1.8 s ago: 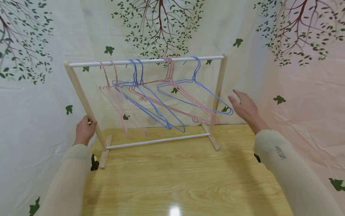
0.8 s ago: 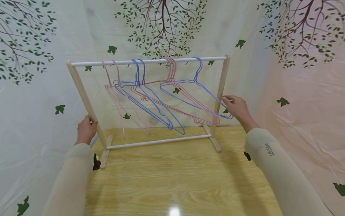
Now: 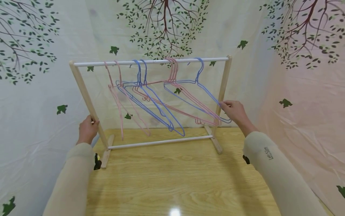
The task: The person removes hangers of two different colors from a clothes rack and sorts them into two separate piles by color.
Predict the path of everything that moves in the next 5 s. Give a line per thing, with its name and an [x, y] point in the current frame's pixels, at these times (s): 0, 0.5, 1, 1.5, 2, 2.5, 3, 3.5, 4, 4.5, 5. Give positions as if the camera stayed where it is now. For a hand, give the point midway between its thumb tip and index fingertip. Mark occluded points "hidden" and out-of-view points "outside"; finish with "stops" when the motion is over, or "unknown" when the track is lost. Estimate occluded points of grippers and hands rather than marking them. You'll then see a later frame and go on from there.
blue wire hanger: [197, 98] [196, 98] [199, 98] [197, 98] [197, 98] [198, 97] [202, 98] [209, 101] [215, 107] [223, 112] [237, 112]
right hand: [220, 103] [217, 105] [222, 101] [219, 102] [218, 103] [220, 101] [223, 103] [228, 110] [236, 119] [243, 128] [258, 132]

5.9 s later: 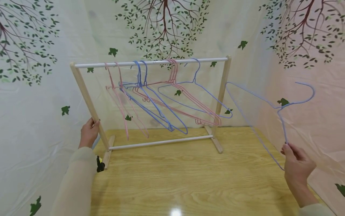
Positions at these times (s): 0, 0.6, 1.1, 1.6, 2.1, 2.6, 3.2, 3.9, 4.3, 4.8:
blue wire hanger: [264, 121] [269, 132] [269, 145] [268, 158] [266, 160] [239, 154] stops
right hand: [286, 142] [282, 149] [269, 153] [263, 160] [271, 162] [271, 153] [257, 126] [226, 100] [217, 97] [215, 99]

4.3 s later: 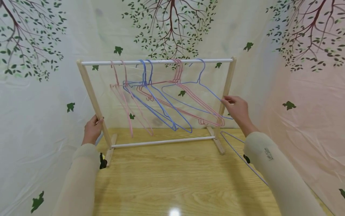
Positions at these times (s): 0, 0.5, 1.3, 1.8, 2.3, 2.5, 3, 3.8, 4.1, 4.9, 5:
blue wire hanger: [198, 97] [198, 98] [199, 99] [206, 94] [217, 91] [221, 92] [234, 100] [254, 110] [264, 112] [274, 119] [271, 123]
right hand: [223, 99] [221, 100] [221, 103] [226, 100] [236, 103] [241, 105] [254, 118] [274, 131] [284, 135] [294, 141] [291, 143]

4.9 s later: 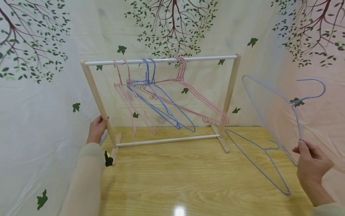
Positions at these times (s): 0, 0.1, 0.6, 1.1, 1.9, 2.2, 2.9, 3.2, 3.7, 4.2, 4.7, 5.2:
blue wire hanger: [278, 117] [276, 122] [281, 139] [271, 149] [265, 155] [266, 158] stops
right hand: [300, 140] [297, 141] [285, 149] [273, 156] [280, 161] [287, 161] [278, 149] [269, 134] [242, 111] [222, 102] [213, 104] [211, 104]

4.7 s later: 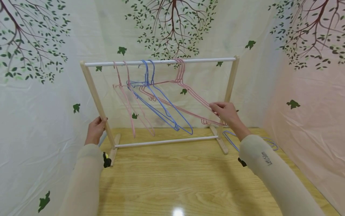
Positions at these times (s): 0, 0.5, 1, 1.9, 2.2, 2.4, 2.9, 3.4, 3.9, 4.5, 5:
pink wire hanger: [184, 99] [184, 99] [187, 96] [202, 93] [211, 95] [214, 98] [221, 109] [228, 123] [229, 144] [223, 152] [213, 161]
right hand: [211, 104] [209, 105] [212, 102] [229, 104] [238, 108] [243, 111] [253, 122] [260, 137] [262, 159] [254, 163] [241, 164]

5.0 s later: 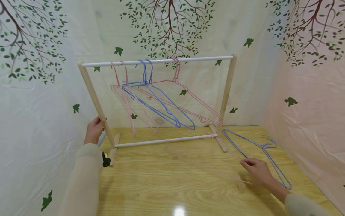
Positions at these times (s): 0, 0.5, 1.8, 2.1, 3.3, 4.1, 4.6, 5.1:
pink wire hanger: [213, 160] [207, 168] [209, 170] stops
pink wire hanger: [180, 98] [180, 98] [180, 98] [180, 98] [180, 98] [182, 101] [187, 95] [196, 92]
right hand: [240, 162] [237, 169] [239, 124] [233, 113] [210, 105] [211, 106] [217, 103] [227, 103]

